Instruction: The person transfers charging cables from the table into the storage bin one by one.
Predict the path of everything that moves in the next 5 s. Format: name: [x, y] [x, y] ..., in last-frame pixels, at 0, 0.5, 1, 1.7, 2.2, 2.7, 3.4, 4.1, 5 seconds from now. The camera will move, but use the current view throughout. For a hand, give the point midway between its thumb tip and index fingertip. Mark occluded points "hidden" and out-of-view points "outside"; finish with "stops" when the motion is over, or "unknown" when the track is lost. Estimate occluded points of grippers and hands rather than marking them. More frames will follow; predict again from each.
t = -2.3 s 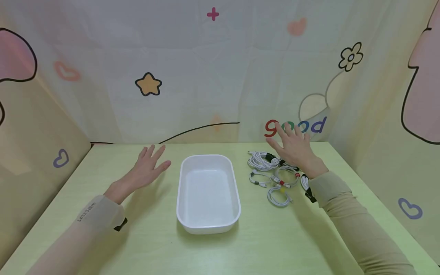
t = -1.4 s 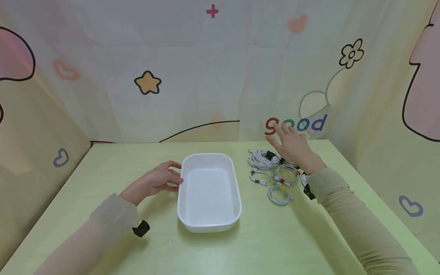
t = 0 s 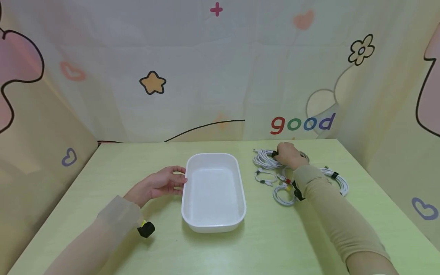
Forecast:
white cable bundle with one black strap: [269, 159] [268, 158] [270, 157] [269, 155] [264, 152] [255, 149] [244, 150] [232, 154] [217, 163]
right hand: [275, 155] [275, 152] [275, 153] [276, 154] [271, 151] [262, 148] [251, 148] [240, 151] [225, 157]

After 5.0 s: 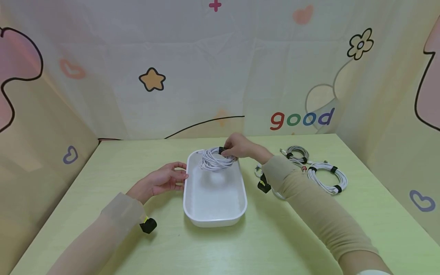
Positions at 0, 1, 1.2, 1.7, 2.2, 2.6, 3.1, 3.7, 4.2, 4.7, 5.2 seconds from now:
white cable bundle with one black strap: [217, 159] [212, 168] [213, 171] stops
gray coiled cable with black straps: [297, 154] [297, 154] [297, 154] [297, 154] [297, 154] [297, 154] [297, 154] [297, 154] [298, 150] [298, 149] [295, 145]
right hand: [226, 153] [220, 161] [220, 161] [222, 151] [258, 139] [286, 138] [303, 152] [303, 153] [302, 151] [303, 147] [299, 144]

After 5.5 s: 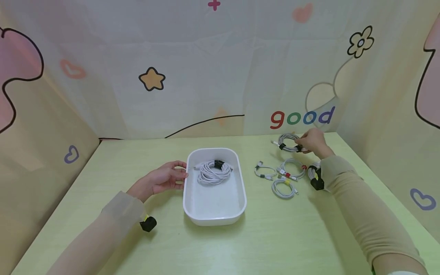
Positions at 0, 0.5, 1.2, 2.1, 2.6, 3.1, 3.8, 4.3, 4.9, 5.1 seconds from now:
gray coiled cable with black straps: [289, 143] [281, 139] [263, 140] [238, 151] [227, 162] [221, 171] [215, 187] [213, 194] [212, 201] [212, 201]
right hand: [294, 142] [285, 139] [269, 139] [244, 149] [233, 156] [227, 164] [221, 178] [218, 182] [251, 154] [276, 147]

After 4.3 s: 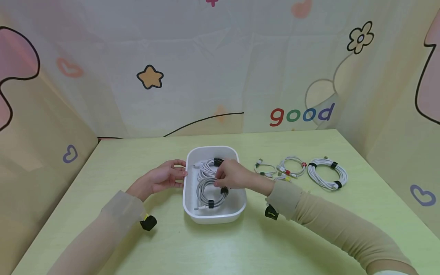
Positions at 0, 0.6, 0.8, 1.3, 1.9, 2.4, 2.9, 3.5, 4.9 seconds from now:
large white cable coil with three black straps: [327, 174] [327, 174] [327, 174] [327, 174] [327, 173] [326, 173] [325, 169] [324, 164] [298, 153]
right hand: [218, 181] [250, 152] [276, 144] [325, 149] [335, 173] [335, 171] [334, 163] [331, 159] [305, 150]

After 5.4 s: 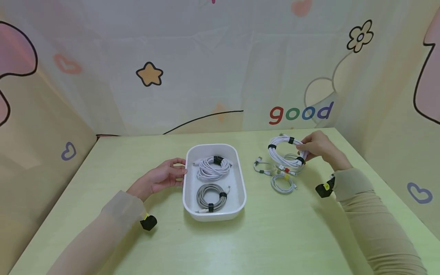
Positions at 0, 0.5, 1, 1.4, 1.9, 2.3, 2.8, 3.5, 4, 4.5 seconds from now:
large white cable coil with three black straps: [287, 152] [278, 152] [269, 152] [263, 153] [253, 155] [243, 158] [232, 163] [221, 175] [217, 184] [212, 196]
right hand: [294, 147] [285, 147] [277, 147] [271, 148] [261, 149] [253, 152] [242, 155] [231, 164] [226, 171] [224, 170]

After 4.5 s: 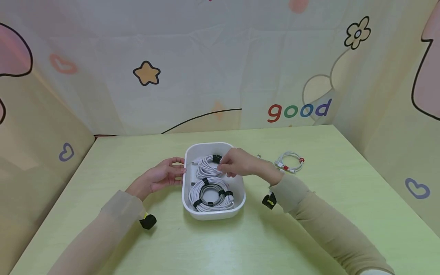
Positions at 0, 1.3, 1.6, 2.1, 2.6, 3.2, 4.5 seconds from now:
small white cable coil with red ties: [290, 161] [289, 161] [290, 162] [291, 161] [288, 156] [278, 151] [238, 146]
right hand: [222, 169] [295, 157] [295, 157] [296, 155] [293, 152] [283, 147] [246, 142]

